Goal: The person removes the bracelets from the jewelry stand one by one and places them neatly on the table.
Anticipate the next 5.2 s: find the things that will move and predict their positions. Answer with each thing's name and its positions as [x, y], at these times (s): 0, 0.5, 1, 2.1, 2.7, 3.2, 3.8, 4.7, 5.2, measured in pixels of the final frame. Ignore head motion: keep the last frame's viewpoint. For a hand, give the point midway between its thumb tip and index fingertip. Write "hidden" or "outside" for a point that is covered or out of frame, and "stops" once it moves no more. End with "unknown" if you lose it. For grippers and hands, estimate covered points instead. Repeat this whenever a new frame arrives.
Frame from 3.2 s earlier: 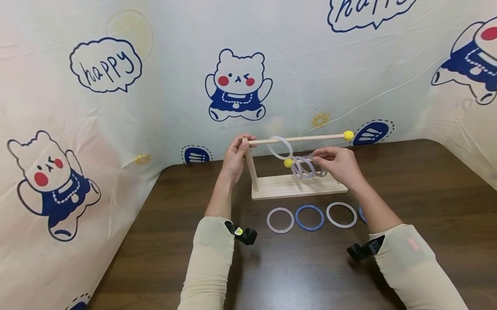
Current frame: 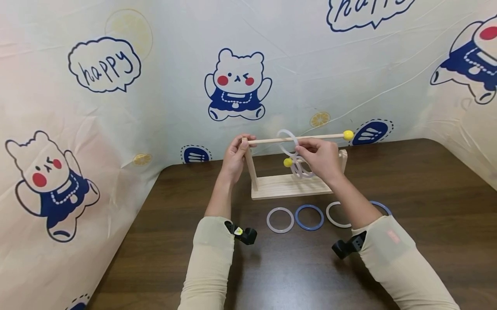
pale bluish-white bangle: [287, 143] [295, 142] [303, 139] [321, 140] [330, 138] [338, 136] [349, 136] [360, 137] [366, 139]
right hand: [290, 145] [296, 145] [305, 142] [322, 143] [331, 142] [340, 139] [350, 138] [364, 139] [372, 141]

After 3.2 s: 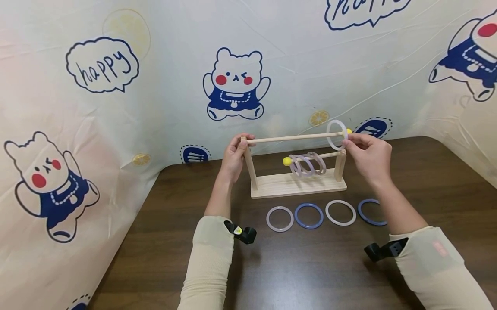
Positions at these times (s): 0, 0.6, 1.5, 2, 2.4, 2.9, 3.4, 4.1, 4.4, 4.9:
pale bluish-white bangle: [337, 135] [347, 135] [358, 135] [365, 137] [368, 140] [371, 144] [373, 155] [379, 165] [387, 170] [402, 175]
right hand: [339, 138] [348, 137] [362, 138] [370, 139] [373, 142] [379, 146] [380, 157] [388, 168] [398, 172] [413, 177]

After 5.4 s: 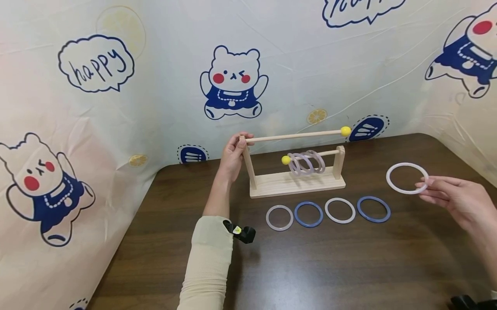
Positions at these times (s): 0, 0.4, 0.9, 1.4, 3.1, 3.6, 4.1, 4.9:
pale bluish-white bangle: [407, 178] [408, 186] [410, 196] [409, 202] hidden hidden [408, 207] [408, 207]
right hand: [419, 181] [422, 188] [422, 196] [419, 201] unknown

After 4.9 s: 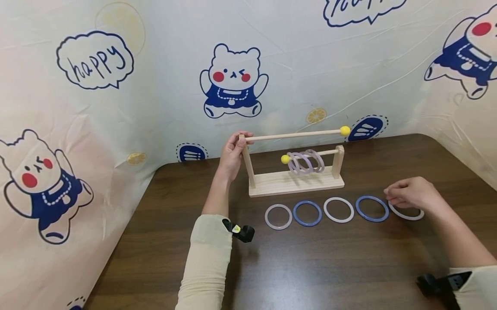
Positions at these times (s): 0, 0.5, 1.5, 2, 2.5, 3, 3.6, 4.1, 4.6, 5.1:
right hand: [379, 193] [366, 186] [339, 170] [322, 166] [305, 168] [297, 167] [291, 168] stops

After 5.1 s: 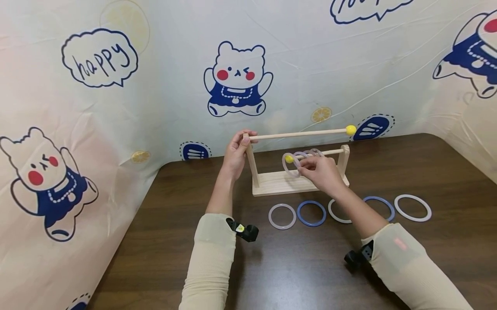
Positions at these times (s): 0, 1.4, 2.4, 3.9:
translucent lavender bangle: [291, 165] [289, 179] [285, 188] [281, 232]
right hand: [292, 168] [294, 180] [292, 189] [285, 228]

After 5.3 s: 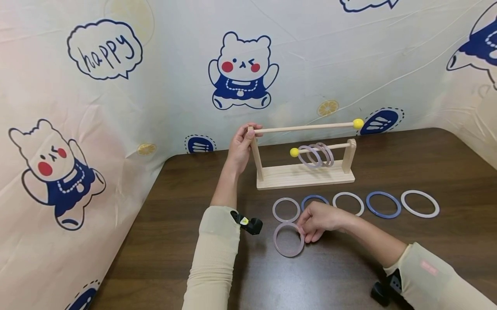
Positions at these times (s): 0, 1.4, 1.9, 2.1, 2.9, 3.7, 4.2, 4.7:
right hand: [295, 234] [295, 231] [294, 227] [294, 225] [298, 211] [302, 189] [305, 180] [310, 172]

